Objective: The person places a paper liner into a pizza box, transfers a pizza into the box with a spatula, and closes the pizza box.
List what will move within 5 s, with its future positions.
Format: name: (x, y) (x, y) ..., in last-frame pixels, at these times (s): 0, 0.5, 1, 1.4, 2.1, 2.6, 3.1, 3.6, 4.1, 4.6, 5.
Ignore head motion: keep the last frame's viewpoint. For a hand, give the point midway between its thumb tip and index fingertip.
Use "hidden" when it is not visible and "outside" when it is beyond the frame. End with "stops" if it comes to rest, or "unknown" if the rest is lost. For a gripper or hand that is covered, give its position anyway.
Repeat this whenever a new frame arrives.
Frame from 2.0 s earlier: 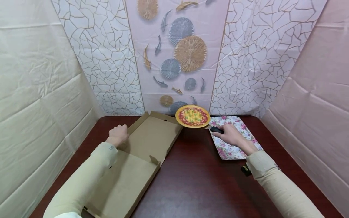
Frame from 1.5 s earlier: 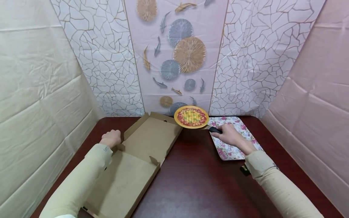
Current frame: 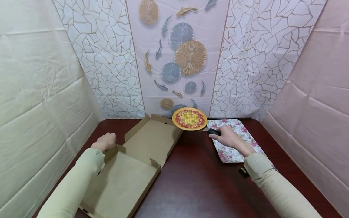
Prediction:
round pizza with yellow crust: (190, 119) (187, 119) (185, 120) (184, 120) (179, 120) (174, 121) (170, 121) (167, 123) (164, 125) (159, 128) (155, 132)
metal spatula with black handle: (207, 130) (204, 129) (202, 131) (201, 131) (196, 130) (191, 131) (188, 132) (185, 133) (182, 134) (179, 137) (175, 140)
right hand: (216, 137) (213, 137) (211, 138) (210, 138) (205, 137) (201, 138) (198, 138) (195, 139) (192, 141) (188, 142) (184, 145)

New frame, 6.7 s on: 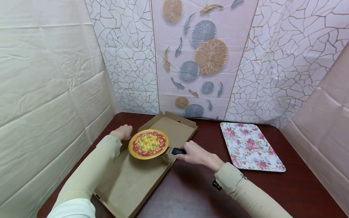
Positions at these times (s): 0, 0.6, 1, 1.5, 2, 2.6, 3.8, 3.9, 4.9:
round pizza with yellow crust: (148, 144) (140, 151) (137, 155) (132, 158) (130, 160) (128, 163) (128, 164) stops
metal spatula with black handle: (170, 151) (162, 155) (158, 158) (153, 161) (151, 162) (147, 164) (146, 165) (147, 165) (151, 167)
right hand: (183, 156) (175, 161) (172, 163) (168, 166) (164, 166) (161, 167) (161, 167) (161, 168) (166, 169)

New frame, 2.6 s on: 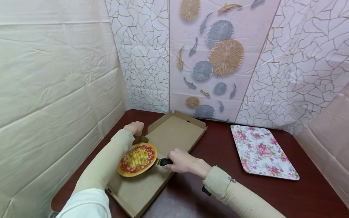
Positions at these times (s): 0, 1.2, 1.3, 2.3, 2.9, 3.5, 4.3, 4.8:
metal spatula with black handle: (158, 162) (157, 163) (158, 163) (162, 166) (166, 167) (170, 167) (177, 167) (183, 163)
right hand: (172, 166) (171, 166) (172, 166) (177, 168) (183, 169) (188, 168) (196, 168) (200, 166)

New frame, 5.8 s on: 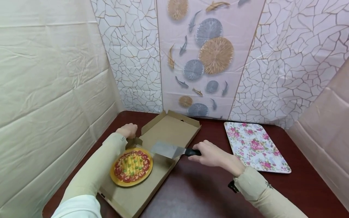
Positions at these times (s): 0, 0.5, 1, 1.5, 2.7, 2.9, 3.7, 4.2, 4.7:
metal spatula with black handle: (179, 151) (185, 149) (192, 146) (197, 144) (210, 140) (212, 140) (218, 140) (221, 139) (224, 139)
right hand: (196, 158) (201, 156) (206, 154) (210, 153) (222, 149) (224, 149) (230, 149) (233, 149) (236, 149)

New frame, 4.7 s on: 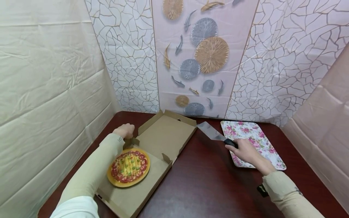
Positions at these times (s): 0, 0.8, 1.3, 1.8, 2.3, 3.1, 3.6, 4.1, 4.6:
metal spatula with black handle: (220, 137) (226, 139) (228, 139) (231, 139) (237, 140) (243, 142) (247, 143) (250, 144) (256, 145)
right hand: (232, 147) (237, 148) (239, 148) (242, 149) (247, 150) (254, 152) (257, 153) (260, 154) (266, 154)

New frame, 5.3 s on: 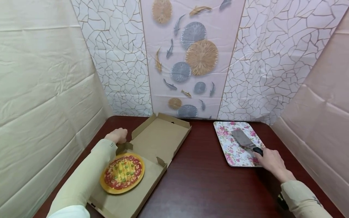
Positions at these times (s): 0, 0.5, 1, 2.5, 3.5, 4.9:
left hand: (129, 138) (129, 139) (129, 139) (129, 139) (125, 141) (139, 131)
right hand: (261, 155) (261, 157) (262, 158) (262, 159) (248, 142) (190, 140)

